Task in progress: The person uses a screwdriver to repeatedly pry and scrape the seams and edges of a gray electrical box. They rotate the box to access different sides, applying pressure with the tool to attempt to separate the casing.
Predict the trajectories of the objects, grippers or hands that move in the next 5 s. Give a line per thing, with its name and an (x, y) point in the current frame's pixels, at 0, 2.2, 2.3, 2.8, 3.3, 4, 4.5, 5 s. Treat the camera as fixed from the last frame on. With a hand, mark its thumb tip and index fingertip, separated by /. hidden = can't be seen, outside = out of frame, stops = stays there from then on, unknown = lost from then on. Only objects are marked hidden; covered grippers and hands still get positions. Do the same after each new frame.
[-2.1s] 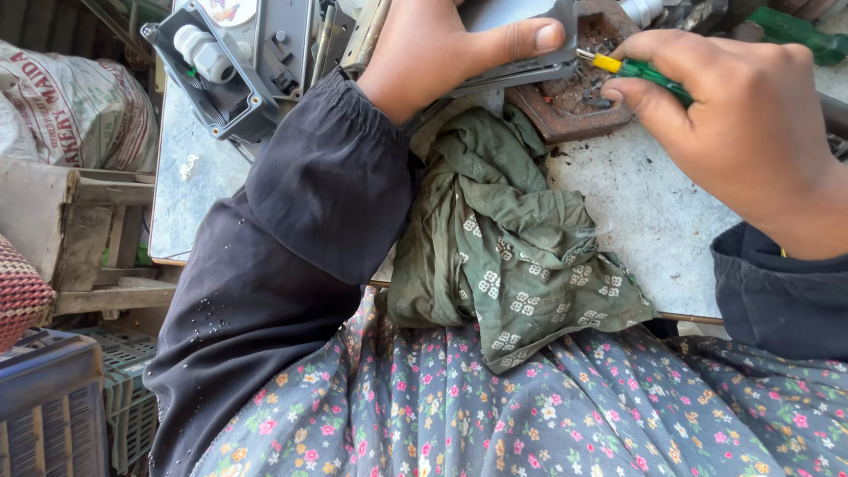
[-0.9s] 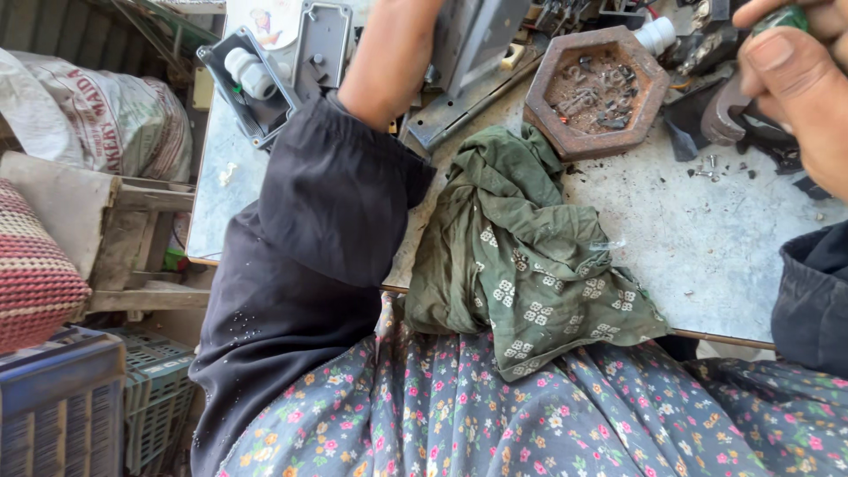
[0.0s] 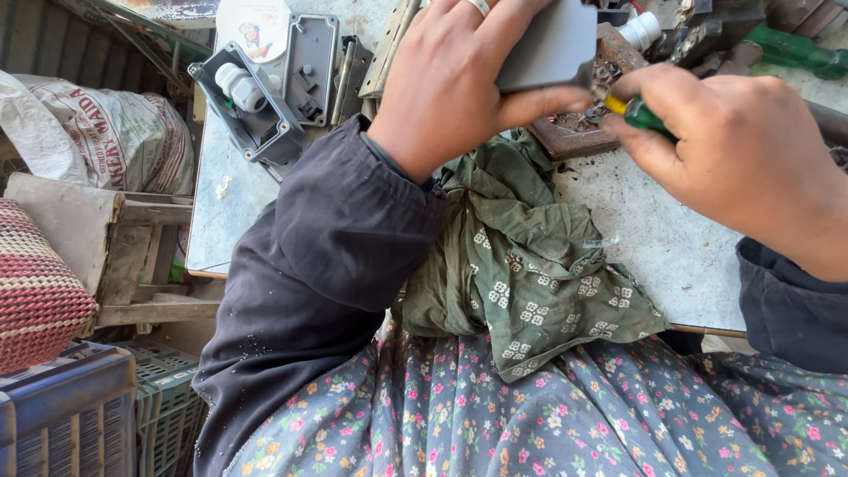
closed gray electrical box: (546, 48) (507, 78) (520, 68) hidden hidden (547, 32) stops
green screwdriver with yellow collar: (641, 115) (682, 125) (654, 136) (703, 166) (701, 70) (657, 113) (656, 108) (669, 89)
left hand: (573, 103)/outside (524, 98)/(515, 22) (531, 108)/(528, 12) (422, 26)/outside unknown
right hand: (611, 130)/(629, 93) (657, 165)/(640, 127) (635, 166)/(611, 133) (659, 169)/(653, 150) (665, 88)/(656, 44) (628, 134)/(623, 97) (628, 134)/(624, 80) (651, 115)/(667, 71)

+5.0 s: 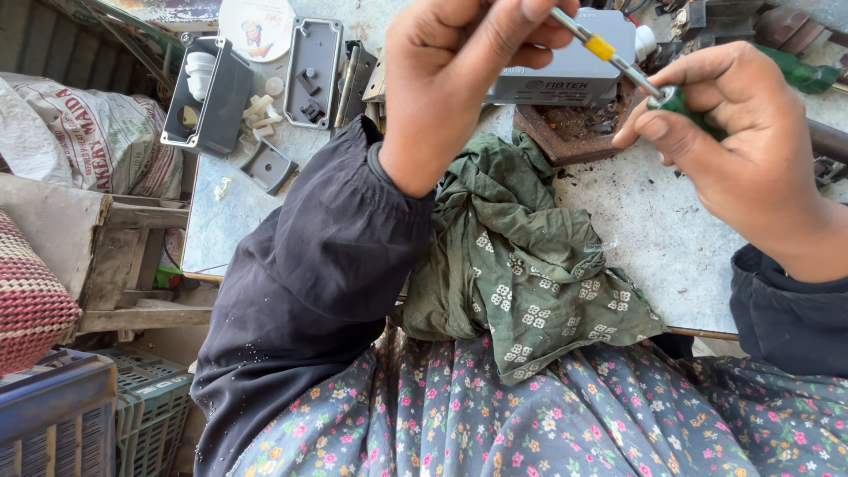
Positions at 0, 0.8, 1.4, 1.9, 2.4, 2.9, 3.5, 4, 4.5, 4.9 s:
closed gray electrical box: (563, 64) (563, 64) (563, 64) (563, 64) (563, 64) (563, 64) (587, 50) (550, 53) (514, 56) (537, 91)
green screwdriver with yellow collar: (666, 101) (655, 127) (662, 124) (679, 103) (671, 105) (668, 93) (662, 137) (730, 81) (660, 139) (658, 147)
open gray box with white cable gland: (207, 95) (207, 95) (207, 95) (207, 91) (207, 87) (246, 75) stops
left hand: (521, 14)/(545, 13) (597, 74)/(620, 66) (621, 75)/(642, 60) unknown
right hand: (648, 125)/(662, 85) (659, 137)/(630, 132) (679, 132)/(646, 135) (669, 120)/(654, 94) (661, 117)/(646, 91) (655, 107)/(655, 73) (677, 121)/(628, 117) (743, 74)/(699, 61) (672, 140)/(618, 113) (677, 140)/(608, 127)

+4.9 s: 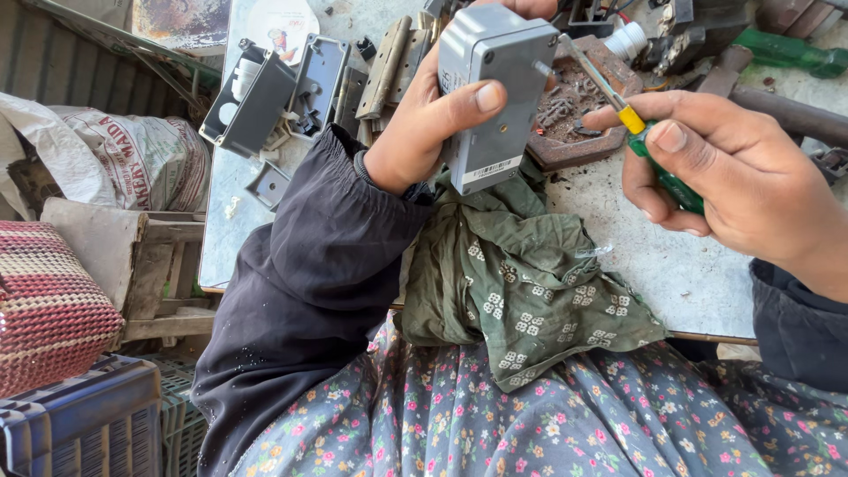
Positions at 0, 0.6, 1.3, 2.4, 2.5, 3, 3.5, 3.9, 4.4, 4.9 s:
closed gray electrical box: (493, 95) (490, 99) (499, 111) (488, 78) (490, 80) (488, 79) (500, 102) (500, 110) (511, 131) (448, 96)
green screwdriver with yellow collar: (644, 140) (650, 150) (662, 128) (654, 95) stops
large dark green screwdriver: (775, 49) (775, 49) (775, 49) (775, 49) (775, 49) (780, 55) (749, 88) (700, 142) (642, 182) (652, 175)
left hand: (489, 97)/(523, 21) (499, 126)/(519, 36) (527, 129)/(523, 43) (538, 85)/outside (538, 89)/outside (532, 81)/outside (493, 90)/(525, 49) (469, 65)/(530, 50) (495, 105)/(545, 60) (463, 85)/(468, 53)
right hand: (664, 132)/(597, 124) (670, 121)/(591, 150) (641, 149)/(627, 104) (778, 75)/(807, 67) (801, 78)/(830, 69) (814, 80)/(844, 68) (837, 116)/outside (674, 186)/(689, 116) (638, 179)/(588, 157) (642, 177)/(597, 153)

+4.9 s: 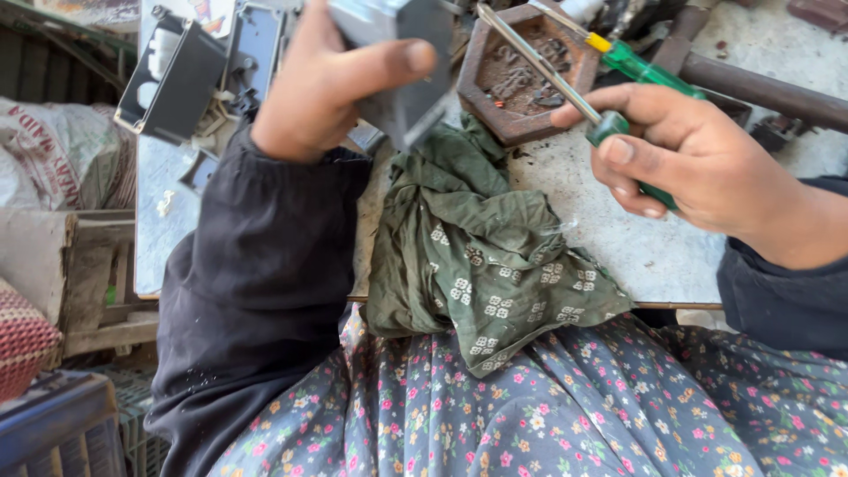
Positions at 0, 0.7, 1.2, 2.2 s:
closed gray electrical box: (400, 66) (414, 93) (403, 102) (429, 130)
large dark green screwdriver: (623, 146) (610, 173) (612, 186) (636, 173)
left hand: (414, 53)/(418, 16) (405, 27)/(439, 33) outside/(443, 58) (440, 74)/(465, 67)
right hand: (611, 147)/(564, 123) (608, 151)/(546, 156) (612, 158)/(545, 173) (610, 191)/(583, 139)

